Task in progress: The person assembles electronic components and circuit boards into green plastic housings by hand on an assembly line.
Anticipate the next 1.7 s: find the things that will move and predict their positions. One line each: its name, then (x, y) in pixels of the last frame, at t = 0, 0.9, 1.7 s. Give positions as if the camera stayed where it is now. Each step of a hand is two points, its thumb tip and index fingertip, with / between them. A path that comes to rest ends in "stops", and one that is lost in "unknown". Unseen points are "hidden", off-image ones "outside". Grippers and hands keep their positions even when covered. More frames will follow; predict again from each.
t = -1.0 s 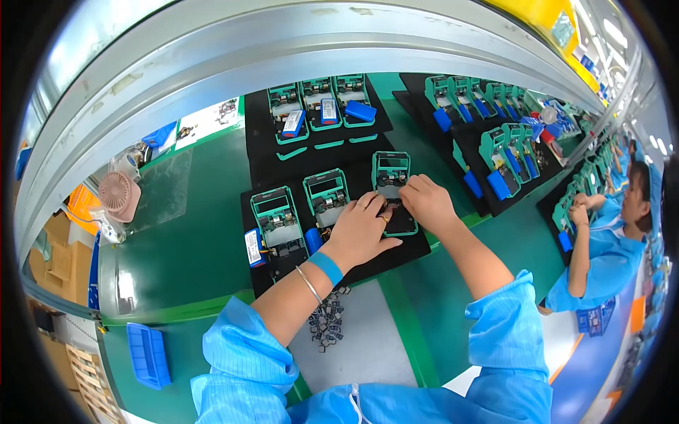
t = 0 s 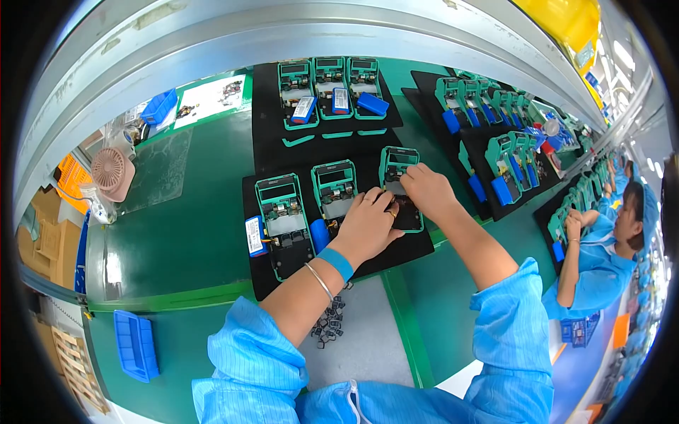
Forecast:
black foam tray with three green housings: (335, 224) (335, 224) (379, 225)
left hand: (397, 235)/(395, 206) (242, 269)/(233, 248) (301, 266)/(287, 240)
right hand: (412, 189)/(411, 185) (402, 192)/(401, 182) (448, 241)/(452, 239)

